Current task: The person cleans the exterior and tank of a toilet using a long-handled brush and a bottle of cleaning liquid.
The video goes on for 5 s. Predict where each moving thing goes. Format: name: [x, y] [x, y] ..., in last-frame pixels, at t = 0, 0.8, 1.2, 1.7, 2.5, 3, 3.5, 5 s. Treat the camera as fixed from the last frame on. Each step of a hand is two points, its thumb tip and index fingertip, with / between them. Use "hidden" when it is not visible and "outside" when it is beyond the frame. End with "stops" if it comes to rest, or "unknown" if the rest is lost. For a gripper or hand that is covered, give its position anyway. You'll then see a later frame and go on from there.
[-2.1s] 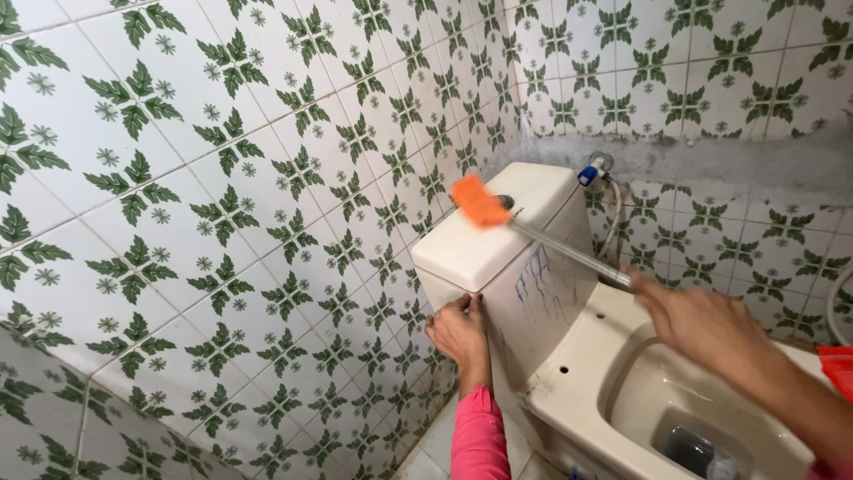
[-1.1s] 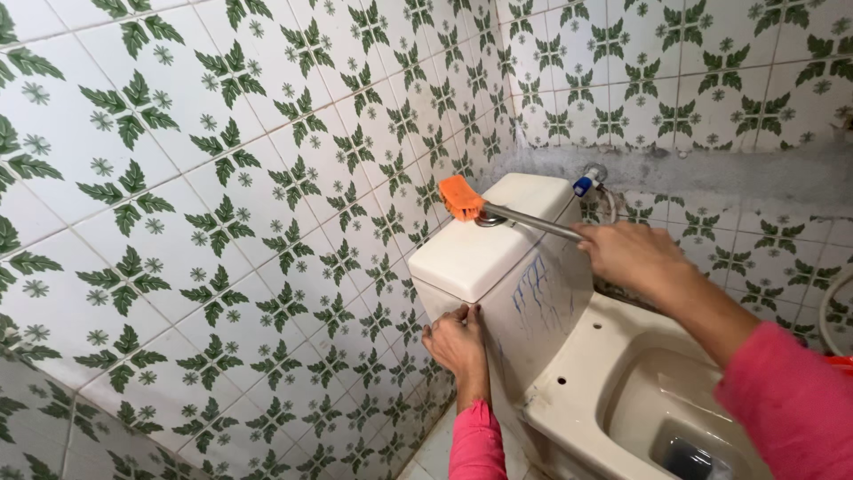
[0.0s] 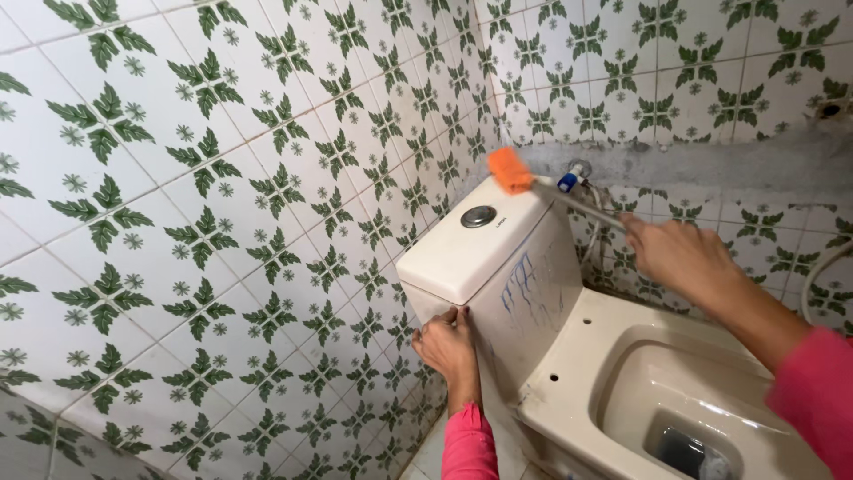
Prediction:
orange long-handled brush: [576, 205] [558, 237] [583, 201] [613, 247] [576, 370] [566, 402] [559, 415] [572, 355]
left hand: [462, 307]/[451, 310] [466, 307]/[456, 310] [467, 309]/[456, 310] [468, 309]/[458, 312] [499, 390]/[484, 370] [503, 454]/[490, 431] [489, 455]/[477, 433] [505, 425]/[501, 417]
right hand: [632, 241]/[628, 219] [625, 295]/[610, 256] [624, 239]/[625, 216] [666, 320]/[668, 294] [583, 452]/[579, 444] outside outside [562, 416]/[557, 430]

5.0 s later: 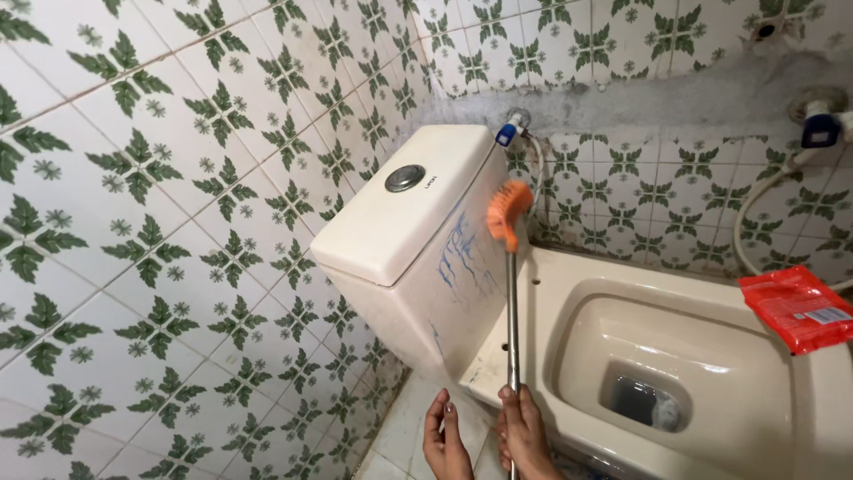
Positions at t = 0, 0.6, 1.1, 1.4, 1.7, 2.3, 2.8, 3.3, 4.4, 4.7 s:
orange long-handled brush: [512, 320] [515, 319] [520, 326] [528, 291] [522, 281] [527, 319] [534, 335] [530, 349] [519, 359] [502, 406]
left hand: [448, 405]/[444, 395] [431, 407]/[429, 395] [429, 409]/[428, 399] [429, 409]/[428, 399] [431, 407]/[431, 397] [438, 404]/[437, 393] [439, 402]/[439, 391] [445, 398]/[444, 387] [416, 435]/[419, 426] [404, 447]/[407, 436]
right hand: [505, 389]/[501, 404] [506, 387]/[504, 404] [515, 394]/[510, 410] [524, 339]/[521, 354] [518, 343]/[516, 361] [522, 363]/[519, 381] [532, 381]/[526, 396] [520, 403]/[515, 412] [505, 398]/[501, 412] [492, 450]/[492, 472]

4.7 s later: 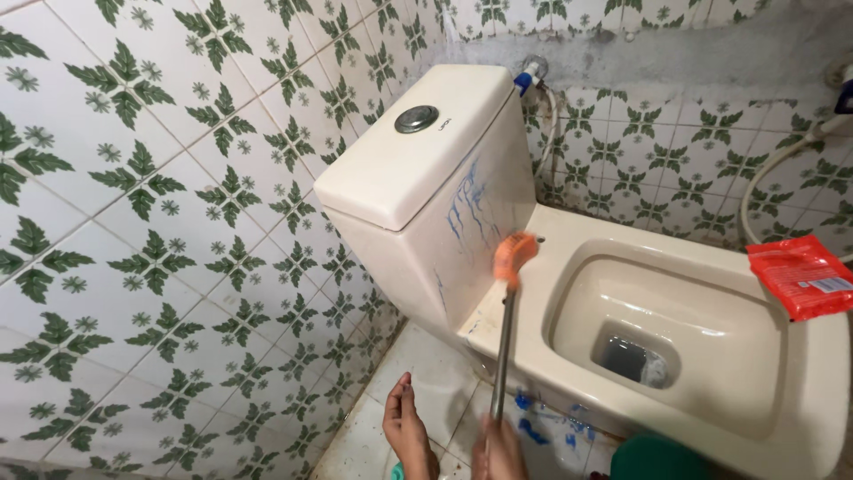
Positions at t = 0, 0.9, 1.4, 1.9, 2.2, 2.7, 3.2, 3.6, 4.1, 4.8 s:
orange long-handled brush: [504, 353] [508, 336] [504, 328] [494, 313] [517, 288] [508, 292] [510, 305] [509, 295] [500, 329] [489, 299]
left hand: [405, 386]/[408, 377] [414, 382]/[416, 372] [416, 377]/[420, 368] [411, 380]/[415, 370] [409, 381]/[413, 374] [408, 383]/[411, 374] [405, 384]/[409, 375] [400, 387]/[404, 378] [402, 391]/[404, 380] [492, 349]/[497, 343]
right hand: [492, 394]/[490, 413] [489, 401]/[483, 410] [493, 397]/[488, 405] [484, 408]/[479, 407] [501, 348]/[499, 365] [496, 365]/[497, 382] [496, 380]/[494, 395] [497, 378]/[497, 392] [495, 411]/[493, 413] [485, 412]/[489, 404]

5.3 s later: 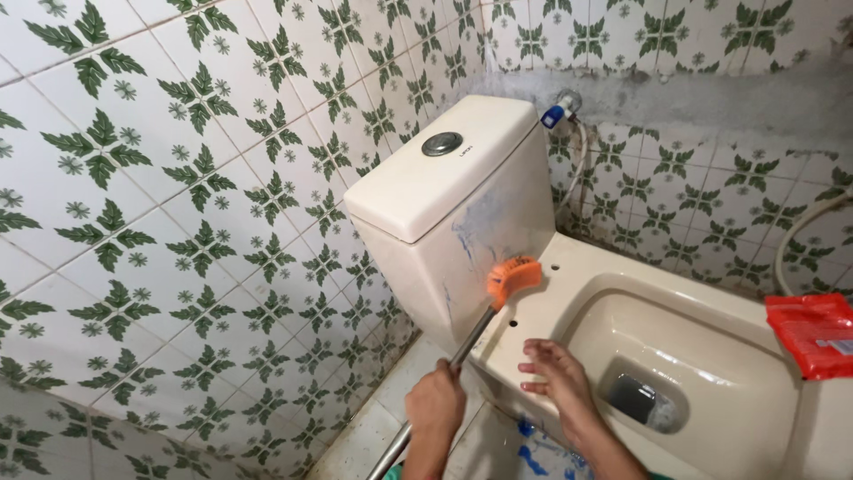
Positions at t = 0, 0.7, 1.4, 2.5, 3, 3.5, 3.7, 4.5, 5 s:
orange long-handled brush: [461, 353] [470, 354] [444, 385] [422, 397] [405, 393] [410, 404] [379, 360] [424, 411] [438, 390]
left hand: [456, 368]/[449, 374] [465, 367]/[453, 376] [440, 400]/[426, 412] [402, 424]/[389, 424] [386, 427]/[375, 423] [393, 428]/[382, 437] [365, 392]/[356, 401] [414, 425]/[398, 439] [432, 400]/[417, 412]
right hand: [527, 361]/[525, 350] [568, 334]/[556, 334] [554, 339]/[544, 339] [552, 345]/[542, 344] stops

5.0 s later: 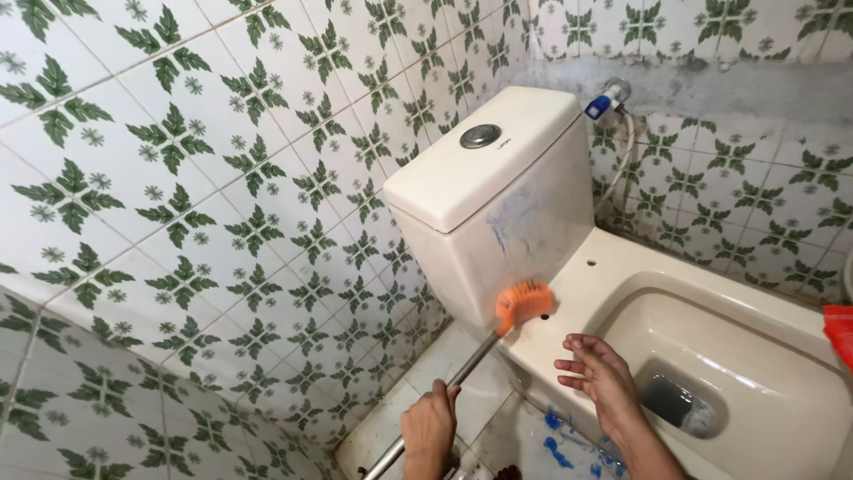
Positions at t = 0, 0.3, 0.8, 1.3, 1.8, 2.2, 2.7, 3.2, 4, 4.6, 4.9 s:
orange long-handled brush: [461, 373] [440, 319] [449, 322] [462, 331] [474, 313] [478, 358] [508, 331] [490, 349] [508, 327] [506, 324] [484, 347]
left hand: [454, 383]/[440, 393] [433, 339]/[425, 351] [441, 339]/[431, 351] [454, 342]/[444, 351] [468, 326]/[455, 336] [476, 367]/[458, 376] [513, 333]/[498, 344] [482, 362]/[466, 369] [504, 336]/[488, 347] [504, 333]/[489, 341] [471, 367]/[454, 372]

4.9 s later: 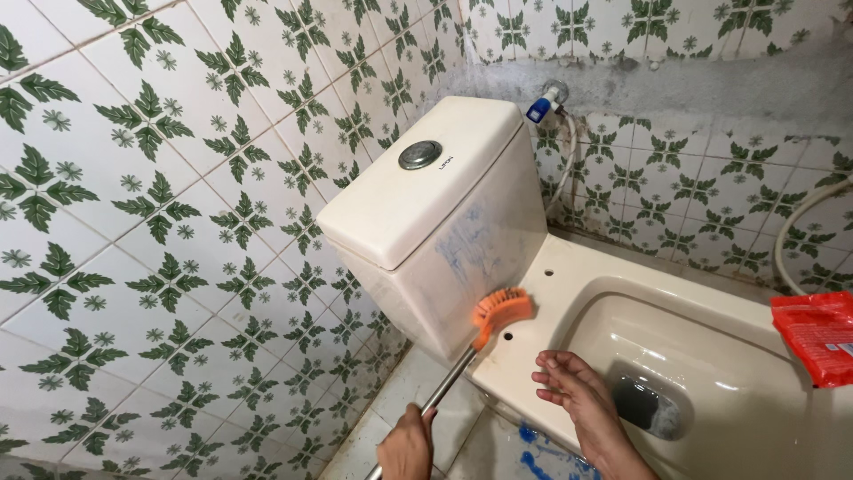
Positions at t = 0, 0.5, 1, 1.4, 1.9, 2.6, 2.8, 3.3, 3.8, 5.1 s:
orange long-handled brush: [445, 384] [447, 381] [462, 361] [484, 338] [460, 373] [427, 418] [446, 383] [415, 404] [426, 410] [394, 334]
left hand: [433, 410]/[416, 417] [433, 403]/[417, 414] [460, 371]/[446, 382] [482, 348]/[470, 364] [447, 397]/[434, 407] [415, 446]/[401, 455] [438, 405]/[423, 417] [398, 442]/[381, 453] [416, 439]/[398, 453] [386, 365]/[372, 380]

